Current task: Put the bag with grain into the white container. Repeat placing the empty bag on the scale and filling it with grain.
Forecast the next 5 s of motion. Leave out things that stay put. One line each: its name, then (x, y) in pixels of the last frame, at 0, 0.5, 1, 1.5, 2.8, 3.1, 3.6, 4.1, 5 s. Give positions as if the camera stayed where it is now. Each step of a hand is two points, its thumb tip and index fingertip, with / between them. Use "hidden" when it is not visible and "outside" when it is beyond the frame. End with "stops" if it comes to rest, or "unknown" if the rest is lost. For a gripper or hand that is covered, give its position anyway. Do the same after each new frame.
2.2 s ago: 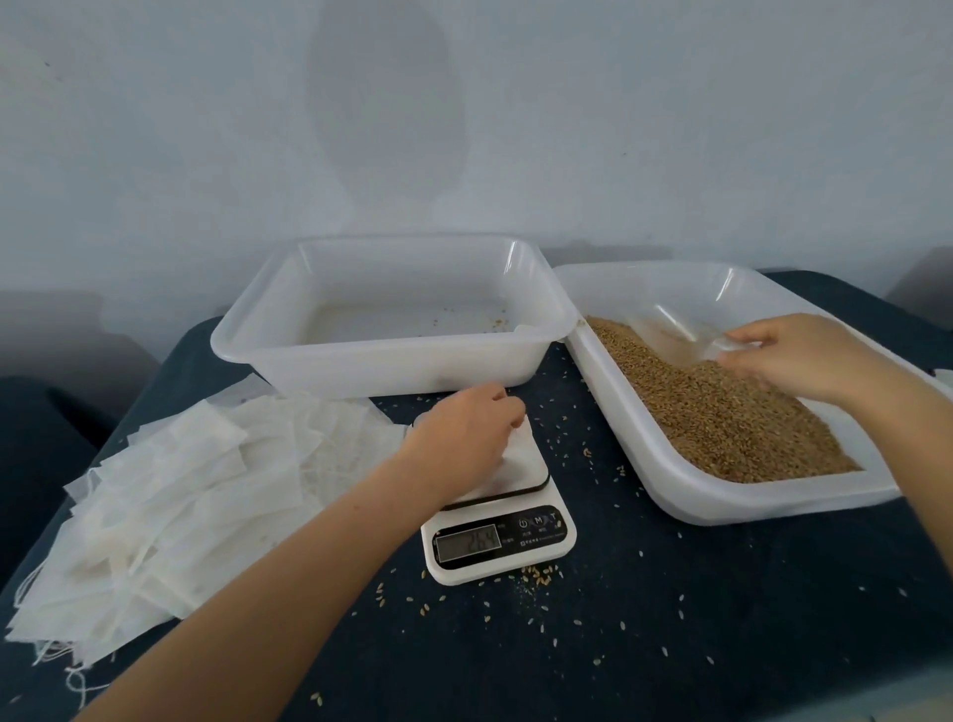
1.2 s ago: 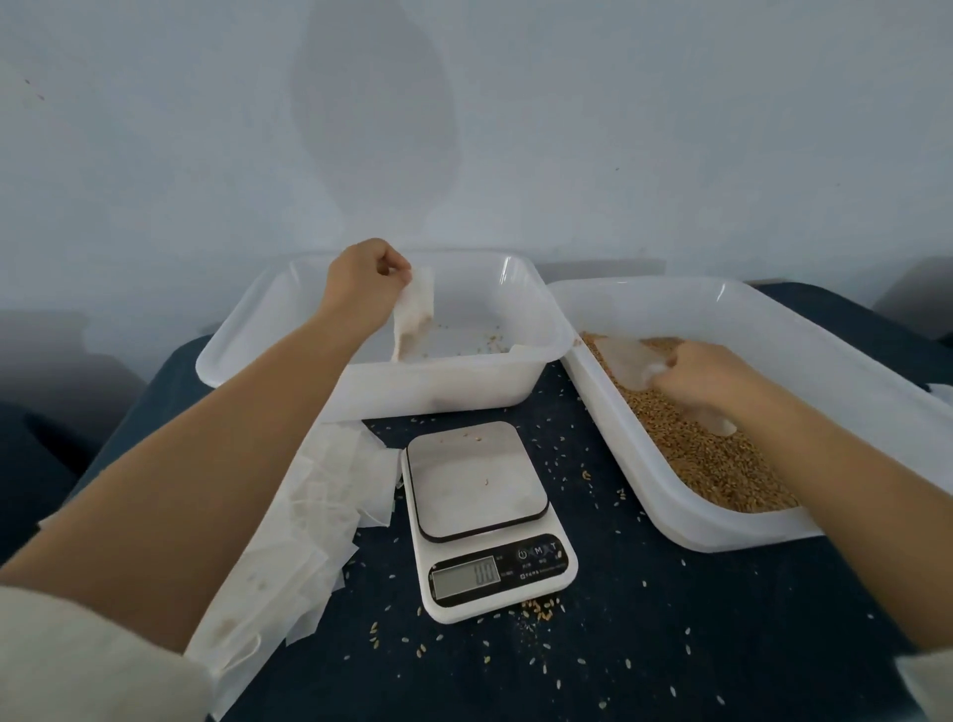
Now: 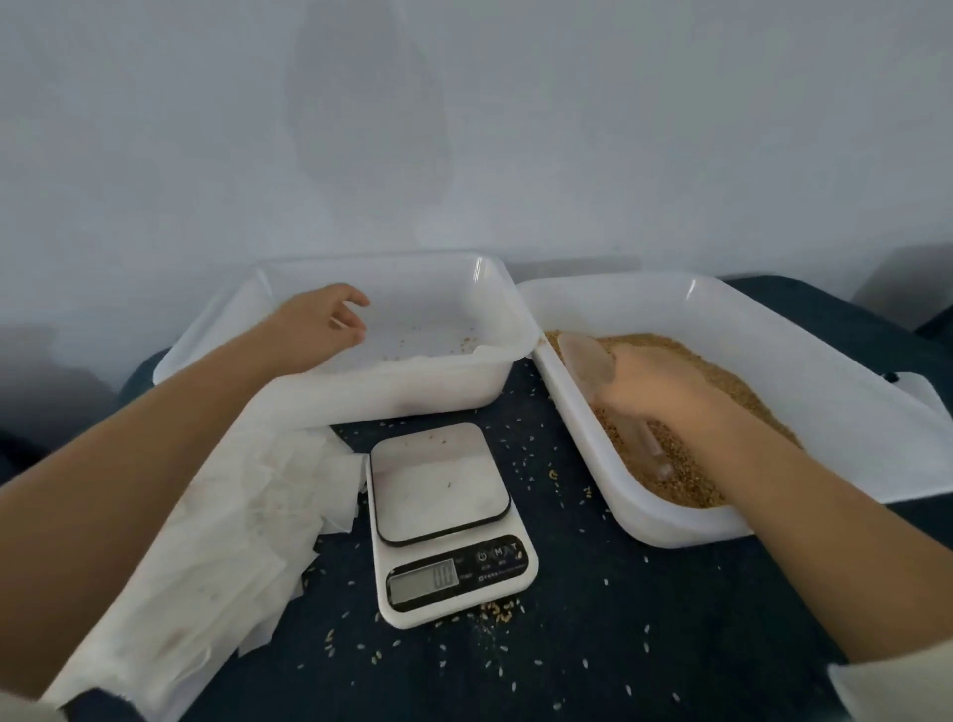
small white drawstring bag: hidden hidden hidden (139, 478) (377, 477) (461, 476) (441, 514) (450, 481) (451, 494)
left hand: (365, 329)/(372, 306) (267, 481)/(272, 435) (251, 530)/(241, 488) (174, 482)/(159, 498) (412, 472)/(401, 482) (455, 477)/(478, 483) (420, 493)/(424, 490) (443, 479)/(431, 465) (434, 472)/(425, 475)
right hand: (589, 382)/(610, 380) (398, 389)/(394, 351) (276, 511)/(282, 465) (154, 464)/(189, 500) (372, 511)/(401, 476) (448, 477)/(462, 457) (450, 468)/(438, 474) (476, 445)/(461, 433) (435, 387)/(443, 415)

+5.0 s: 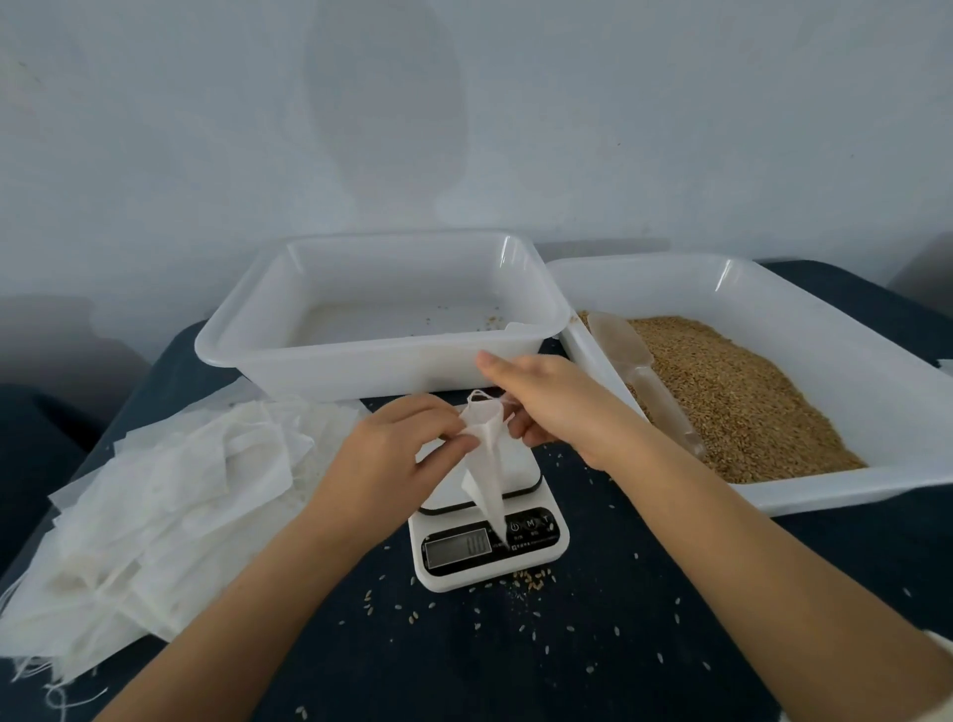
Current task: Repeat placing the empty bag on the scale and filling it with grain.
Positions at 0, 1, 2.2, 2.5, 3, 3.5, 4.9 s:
clear plastic scoop: (640, 374) (637, 372) (645, 375) (658, 372) (656, 372) (653, 363) (567, 385)
small white drawstring bag: (485, 462) (476, 435) (471, 421) (464, 420) (452, 413) (452, 417) (428, 440)
left hand: (471, 439)/(460, 442) (456, 426)/(448, 427) (452, 409)/(455, 407) (439, 411)/(449, 404) (426, 399)/(438, 393) (425, 403)/(433, 396) (445, 399)/(451, 405)
right hand: (471, 356)/(476, 386) (654, 402)/(673, 397) (641, 367)/(660, 370) (662, 368)/(676, 356) (668, 376)/(675, 356) (669, 372)/(675, 350) (627, 392)/(582, 361)

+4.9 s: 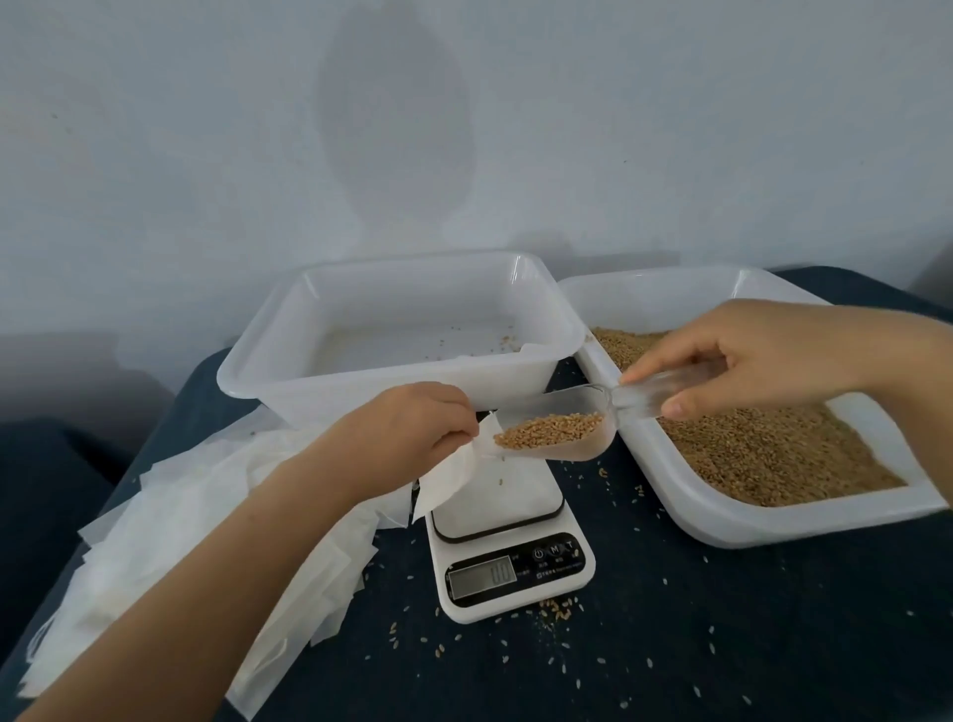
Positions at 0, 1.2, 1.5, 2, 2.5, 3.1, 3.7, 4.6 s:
clear plastic scoop: (593, 414) (589, 388) (576, 380) (652, 316) (747, 411) (726, 400) (693, 418) (702, 401)
small white drawstring bag: (453, 470) (473, 483) (479, 476) (480, 455) (508, 480) (508, 480) (508, 480) (538, 485)
left hand: (468, 428)/(473, 434) (495, 436)/(499, 447) (492, 429)/(494, 438) (463, 413)/(467, 422) (494, 423)/(515, 408) (477, 442)/(491, 432) (465, 444)/(475, 442) (521, 443)/(587, 428)
right hand: (654, 419)/(606, 388) (628, 365)/(598, 356) (607, 355)/(582, 348) (738, 328)/(686, 294) (774, 394)/(773, 394) (760, 393)/(755, 395) (698, 408)/(718, 419) (717, 389)/(723, 372)

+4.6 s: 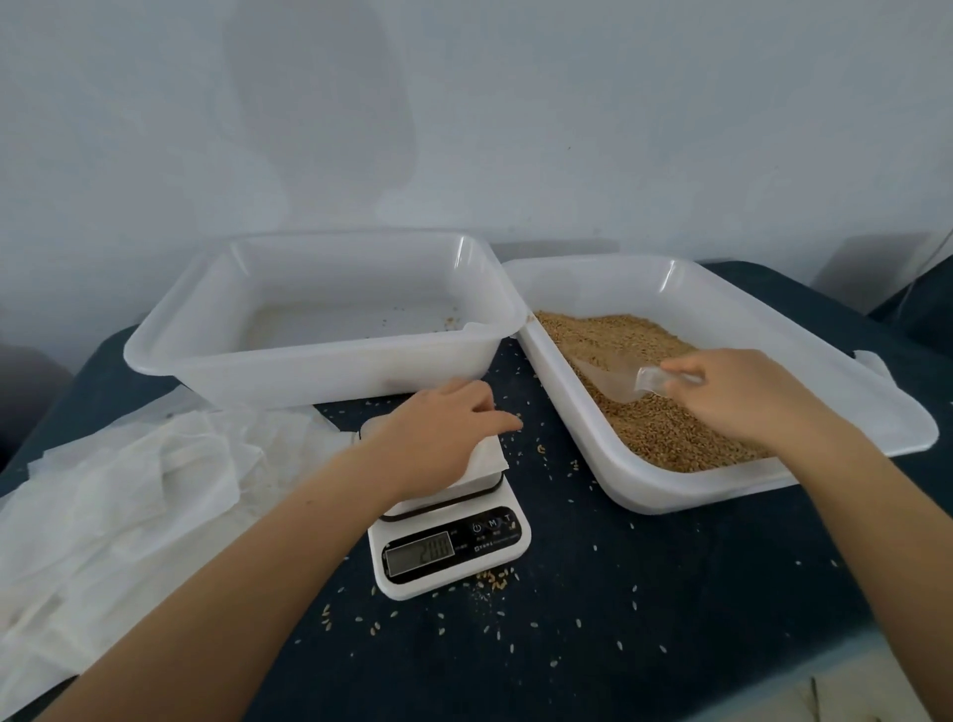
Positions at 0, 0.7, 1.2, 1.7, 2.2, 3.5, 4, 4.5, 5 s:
clear plastic scoop: (634, 380) (627, 322) (550, 393) (553, 390) (548, 376) (549, 390) (620, 313) (620, 379) (626, 399)
small white drawstring bag: (479, 462) (435, 449) (425, 435) (426, 442) (432, 449) (430, 448) (436, 427) (469, 440) (469, 441)
left hand: (463, 421)/(528, 405) (438, 405)/(441, 411) (414, 385)/(424, 390) (425, 389)/(436, 390) (432, 401)/(444, 407) (432, 396)/(444, 400) (422, 380)/(433, 388) (459, 402)/(488, 374) (437, 398)/(461, 355)
right hand: (648, 368)/(654, 352) (673, 339)/(651, 307) (629, 406)/(581, 369) (633, 372)/(574, 354) (614, 342)/(562, 339) (631, 372)/(570, 360) (677, 337)/(654, 301) (622, 378)/(642, 389) (628, 409)/(646, 411)

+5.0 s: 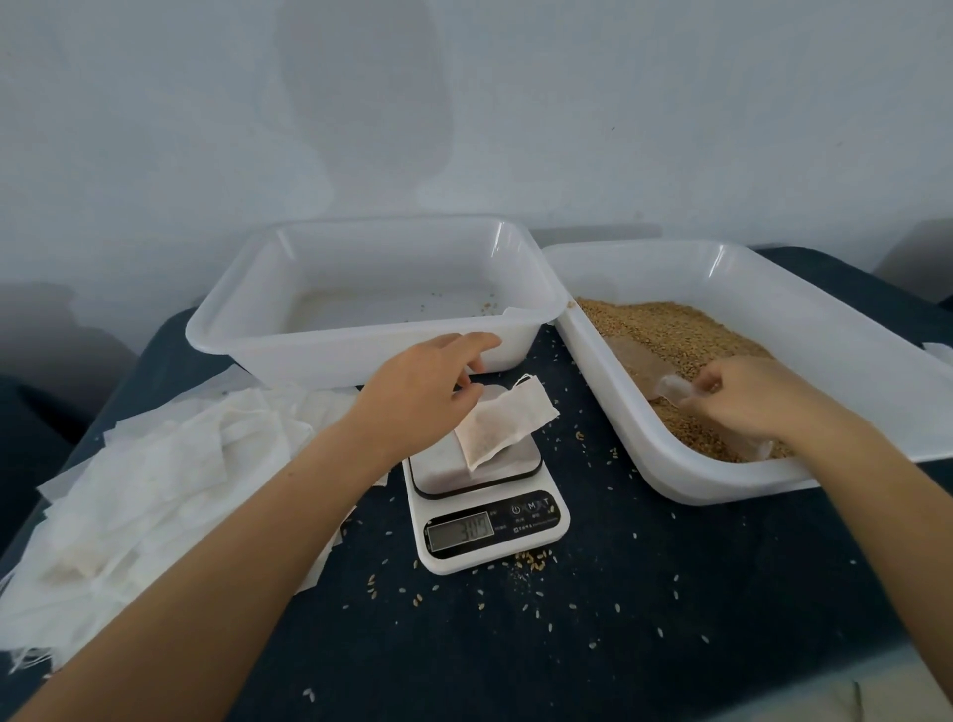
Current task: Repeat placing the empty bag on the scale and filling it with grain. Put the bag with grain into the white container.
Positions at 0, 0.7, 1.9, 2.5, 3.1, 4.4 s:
small white drawstring bag: (505, 423) (505, 423) (434, 251) (421, 319) (442, 305) (442, 305)
small white drawstring bag: hidden hidden hidden hidden (369, 431) (428, 398)
left hand: (474, 379)/(499, 337) (482, 380)/(503, 343) (364, 369)/(373, 352) (349, 451)/(351, 404) (367, 442)/(370, 449) (415, 362)/(414, 372)
right hand: (668, 396)/(688, 399) (612, 333)/(607, 338) (427, 217)/(420, 216) (423, 324)/(419, 324) (412, 288)/(405, 266) (422, 376)/(418, 376)

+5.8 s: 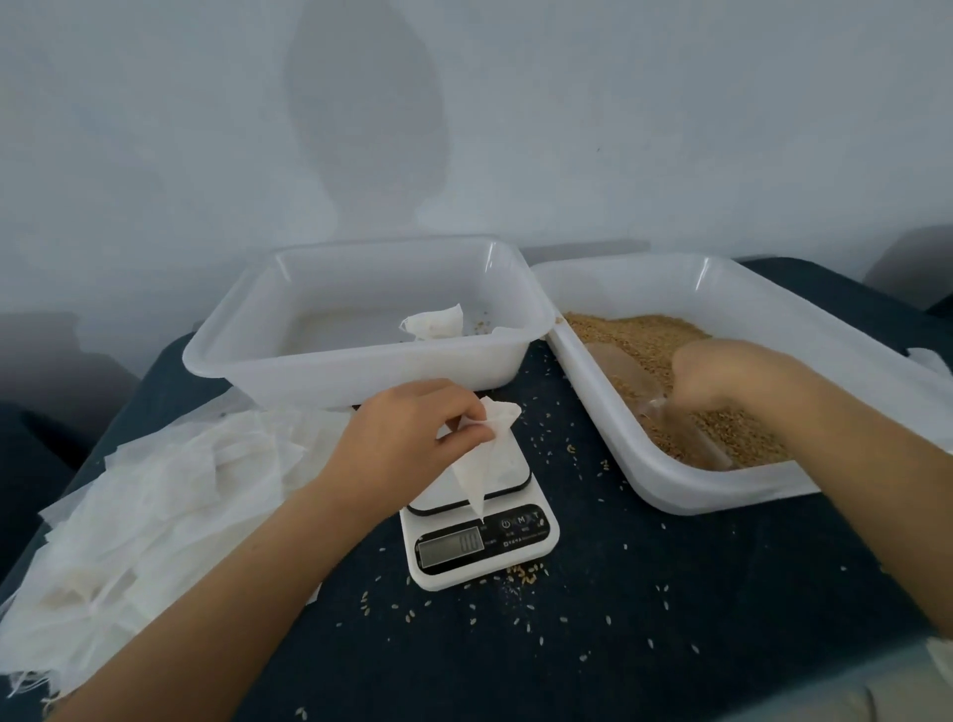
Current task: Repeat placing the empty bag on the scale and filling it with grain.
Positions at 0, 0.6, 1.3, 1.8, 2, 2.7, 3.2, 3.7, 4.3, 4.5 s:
clear plastic scoop: (649, 399) (654, 370) (645, 345) (615, 297) (574, 338) (567, 381) (566, 369) (567, 363) (553, 351) (551, 347)
small white drawstring bag: (479, 456) (510, 453) (477, 428) (441, 404) (430, 404) (439, 437) (445, 437) (458, 441) (465, 439) (460, 431)
left hand: (489, 427)/(481, 424) (514, 430)/(510, 429) (464, 409)/(476, 406) (427, 378)/(439, 376) (417, 385)/(433, 380) (461, 406)/(472, 399) (477, 404)/(483, 400) (481, 403)/(485, 402) (482, 402)/(488, 401) (467, 392)/(472, 391)
right hand: (650, 417)/(695, 412) (665, 366)/(694, 376) (649, 344)/(672, 354) (660, 313)/(646, 293) (643, 362)/(607, 341) (621, 382)/(591, 377) (618, 356)/(596, 357) (618, 346)/(605, 351) (578, 337)/(583, 317) (588, 341)/(583, 331)

